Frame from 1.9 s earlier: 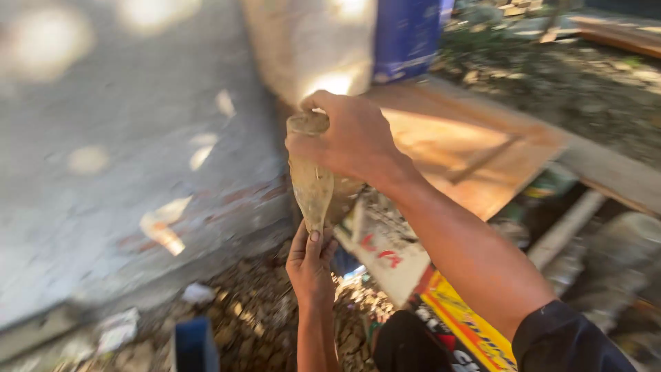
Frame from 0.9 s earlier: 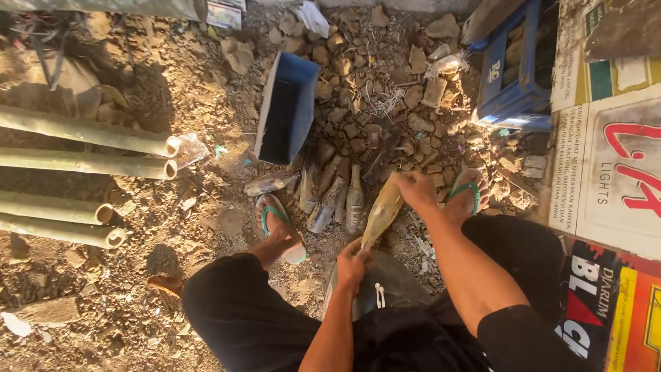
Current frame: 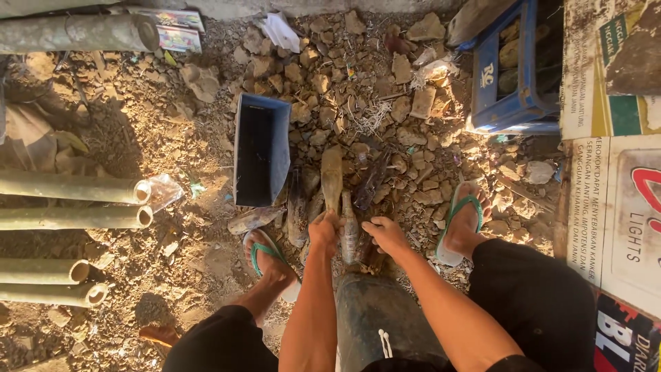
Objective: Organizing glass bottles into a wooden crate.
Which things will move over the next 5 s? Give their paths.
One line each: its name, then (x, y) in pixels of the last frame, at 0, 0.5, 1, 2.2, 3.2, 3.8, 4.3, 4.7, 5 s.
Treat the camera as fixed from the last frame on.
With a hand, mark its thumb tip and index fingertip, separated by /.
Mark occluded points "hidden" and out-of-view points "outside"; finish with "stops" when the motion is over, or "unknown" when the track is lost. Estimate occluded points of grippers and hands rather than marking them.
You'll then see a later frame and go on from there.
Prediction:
dirty yellowish glass bottle: (332, 179) (324, 180) (332, 206) stops
left hand: (332, 210)/(334, 210) (316, 206)/(305, 204) (333, 241)/(343, 239) unknown
right hand: (364, 224)/(372, 220) (365, 229)/(376, 223) (340, 239)/(350, 227) unknown

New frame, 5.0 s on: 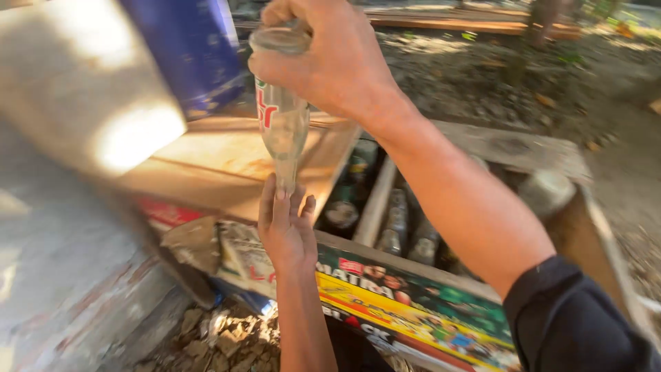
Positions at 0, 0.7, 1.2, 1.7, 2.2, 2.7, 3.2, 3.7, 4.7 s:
clear glass bottle with red logo: (282, 112) (187, 340) outside outside outside outside outside outside hidden
left hand: (283, 195)/(275, 176) outside outside outside outside outside outside outside outside/(265, 368)
right hand: (259, 70)/(272, 24) (155, 327)/(158, 304) outside outside outside outside outside outside outside/(255, 359)

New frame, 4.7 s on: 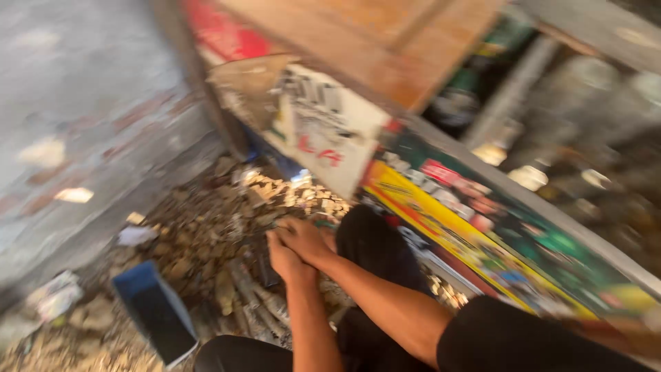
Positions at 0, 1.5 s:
left hand: (271, 233)/(287, 222) (578, 128)/(567, 113)
right hand: (277, 225)/(280, 212) (605, 119)/(653, 99)

